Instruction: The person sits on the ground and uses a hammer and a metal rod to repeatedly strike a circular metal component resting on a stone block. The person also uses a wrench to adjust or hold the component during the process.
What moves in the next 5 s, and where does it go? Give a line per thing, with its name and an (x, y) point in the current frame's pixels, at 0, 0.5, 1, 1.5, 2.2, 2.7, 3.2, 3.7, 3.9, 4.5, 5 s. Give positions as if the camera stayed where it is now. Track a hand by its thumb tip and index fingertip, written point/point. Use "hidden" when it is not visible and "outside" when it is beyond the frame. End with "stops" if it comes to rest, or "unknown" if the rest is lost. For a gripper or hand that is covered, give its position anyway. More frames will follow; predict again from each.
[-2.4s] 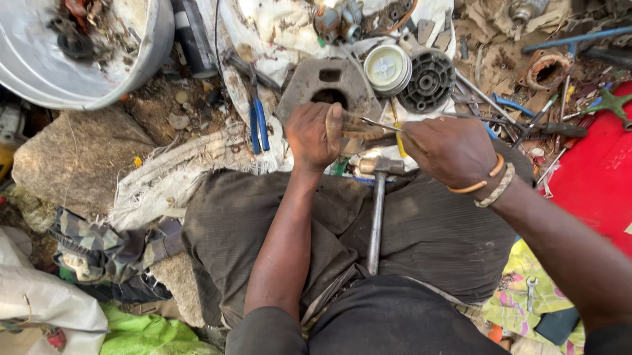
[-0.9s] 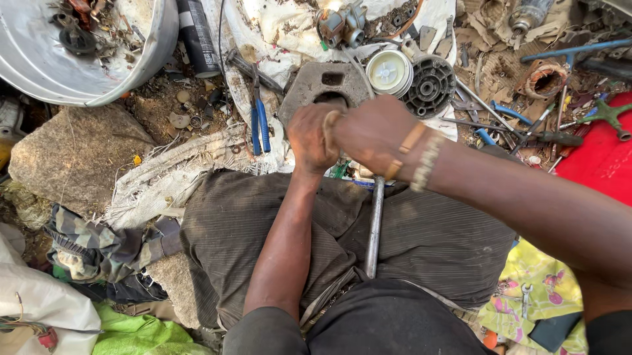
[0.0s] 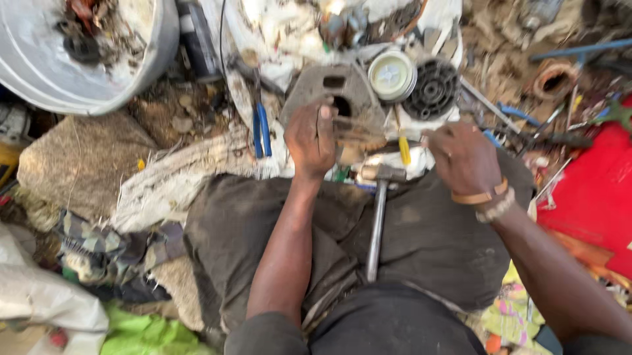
rusty toothed metal sprocket: (351, 135) (346, 137) (346, 139) (350, 125) (357, 147) (349, 162) (355, 167) (354, 160) (351, 154) (356, 147) (360, 148)
long silver wrench: (410, 143) (376, 143) (374, 143) (387, 121) (390, 139) (400, 172) (393, 180) (366, 165) (371, 165) (388, 161) (401, 158)
left hand: (324, 111)/(330, 108) (325, 110)/(331, 105) (325, 110)/(333, 103) (326, 109)/(330, 116) (344, 113)/(338, 133) (334, 154)/(328, 157) (348, 155)/(344, 156) (351, 152)/(345, 154) (351, 147)/(342, 152) (348, 140)/(337, 142) (352, 134)/(343, 131)
right hand: (429, 152)/(427, 143) (401, 161)/(388, 146) (403, 165)/(385, 145) (404, 138)/(397, 127) (416, 152)/(406, 141) (419, 195)/(415, 180) (413, 206)/(407, 190) (376, 192)/(378, 183) (382, 189)/(379, 184) (396, 160)/(400, 161) (420, 185)/(417, 169)

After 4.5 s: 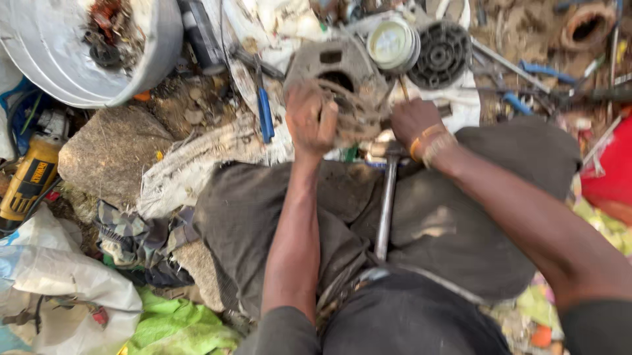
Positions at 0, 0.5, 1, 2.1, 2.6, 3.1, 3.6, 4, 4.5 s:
rusty toothed metal sprocket: (346, 110) (348, 110) (344, 109) (346, 116) (346, 114) (344, 111) (339, 110) (336, 112) (333, 115)
long silver wrench: (381, 122) (396, 118) (356, 115) (393, 107) (384, 101) (386, 92) (377, 107) (368, 121) (355, 142)
left hand: (336, 104)/(327, 109) (337, 96)/(329, 94) (337, 92)/(329, 97) (333, 94)/(322, 103) (336, 96)/(328, 100) (340, 99)/(331, 100) (329, 97)/(321, 100) (332, 100)/(322, 84) (318, 99)/(314, 88)
right hand: (405, 127)/(409, 128) (420, 145)/(414, 127) (376, 136)/(376, 135) (416, 120)/(410, 109) (403, 101)/(392, 91) (408, 74)/(400, 67) (319, 63)/(318, 33) (283, 85)/(299, 96) (353, 163)/(340, 147)

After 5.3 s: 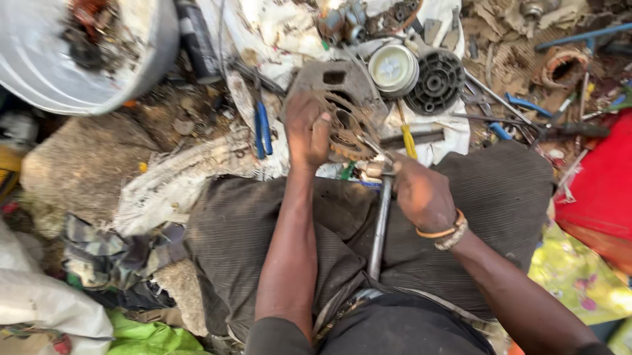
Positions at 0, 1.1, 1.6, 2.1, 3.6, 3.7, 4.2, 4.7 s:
rusty toothed metal sprocket: (344, 126) (343, 124) (340, 126) (342, 120) (338, 128) (337, 136) (334, 130) (334, 151)
long silver wrench: (379, 150) (385, 130) (370, 148) hidden (377, 118) (377, 126) (372, 109) (378, 125)
left hand: (325, 112)/(315, 119) (328, 108)/(316, 117) (329, 111)/(322, 115) (336, 105)/(328, 108) (321, 121)/(316, 122) (322, 123)/(317, 124) (322, 119)/(320, 111) (317, 120)/(319, 114)
right hand: (394, 165)/(393, 149) (396, 129)/(394, 134) (380, 169)/(380, 158) (358, 165)/(352, 155) (401, 118)/(393, 111) (401, 119)/(394, 112) (393, 92)/(386, 86) (279, 84)/(291, 86)

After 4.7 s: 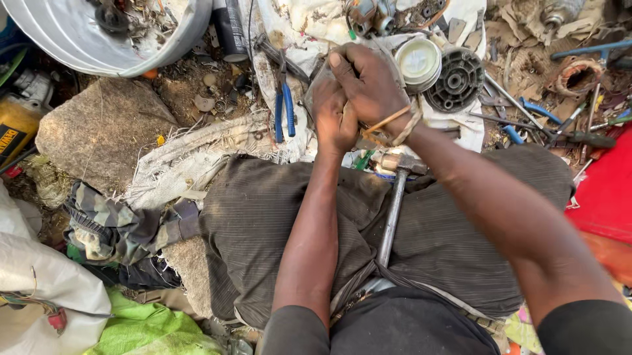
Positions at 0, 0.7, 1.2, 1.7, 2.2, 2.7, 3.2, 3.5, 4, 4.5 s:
rusty toothed metal sprocket: (367, 133) (368, 109) (369, 112) (360, 112) (357, 109) (365, 113) (366, 109) (367, 105) (369, 94) (384, 110)
long silver wrench: (413, 114) (417, 137) (400, 114) (398, 102) (402, 123) (407, 145) (407, 143) (407, 142) (405, 70) (468, 146)
left hand: (355, 99)/(357, 95) (357, 98)/(354, 101) (353, 96)/(346, 88) (349, 103)/(326, 73) (340, 98)/(322, 67) (345, 108)/(334, 67) (344, 97)/(334, 61) (345, 105)/(336, 71) (345, 92)/(344, 66) (375, 101)/(377, 85)
right hand: (328, 57)/(335, 61) (443, 155)/(445, 149) (430, 101)/(427, 102) (416, 79)/(415, 76) (331, 71)/(349, 42) (437, 166)/(441, 157) (326, 124)/(330, 102) (428, 176)/(428, 172) (422, 32)/(430, 19) (483, 127)/(492, 121)

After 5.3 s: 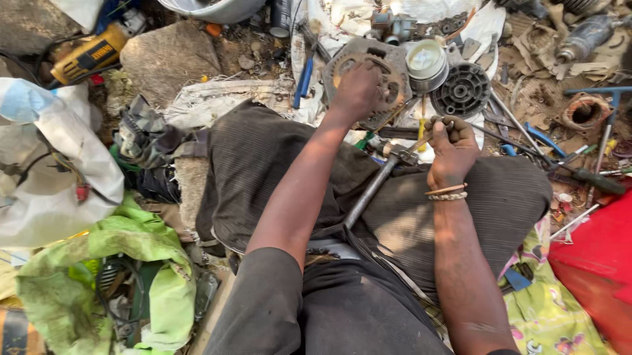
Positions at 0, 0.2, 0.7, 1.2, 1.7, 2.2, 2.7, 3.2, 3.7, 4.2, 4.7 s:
rusty toothed metal sprocket: (367, 85) (365, 82) (369, 79) (369, 79) (369, 79) (369, 79) (388, 64) (387, 68) (370, 54) (373, 63) (369, 72)
long silver wrench: (425, 140) (429, 135) (432, 137) (433, 138) (435, 132) (452, 142) (416, 144) (435, 84) (442, 95) (450, 108) (395, 117)
left hand: (380, 89)/(377, 79) (382, 88)/(372, 77) (142, 210)/(134, 207) (249, 216)/(256, 204) (292, 236)/(293, 229) (308, 177)/(307, 170) (358, 43)/(348, 44) (354, 57)/(341, 60) (353, 73)/(351, 70) (363, 80)/(371, 86) (347, 65)/(353, 76)
right hand: (438, 124)/(445, 119) (442, 120)/(449, 115) (449, 120)/(456, 115) (463, 124)/(472, 119) (458, 110)/(466, 106) (471, 108)/(472, 102) (423, 98)/(412, 109) (413, 75)/(420, 79) (429, 32)/(441, 30) (438, 98)/(442, 95) (407, 128)/(402, 126)

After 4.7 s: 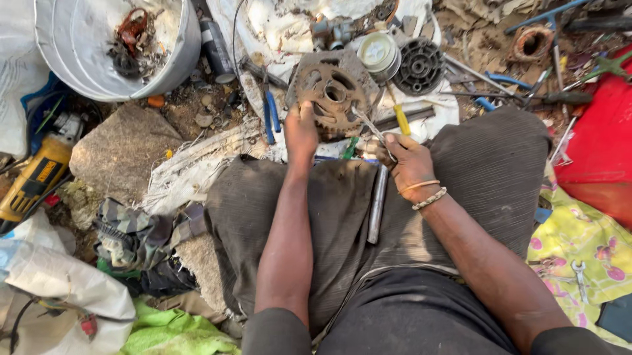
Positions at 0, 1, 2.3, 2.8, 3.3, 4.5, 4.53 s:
rusty toothed metal sprocket: (332, 98) (332, 94) (322, 94) (330, 92) (329, 79) stops
long silver wrench: (373, 129) (351, 129) (342, 104) (379, 98) (430, 98) (441, 87) (441, 87)
left hand: (308, 99)/(316, 105) (315, 99)/(316, 102) (289, 93)/(296, 111) (300, 78)/(298, 81) (268, 73)/(266, 77) (413, 117)/(418, 108) (417, 112)/(422, 104)
right hand: (390, 135)/(383, 134) (358, 135)/(355, 129) (337, 109)/(345, 102) (365, 102)/(366, 99) (422, 106)/(420, 99) (493, 145)/(497, 143) (480, 146)/(484, 143)

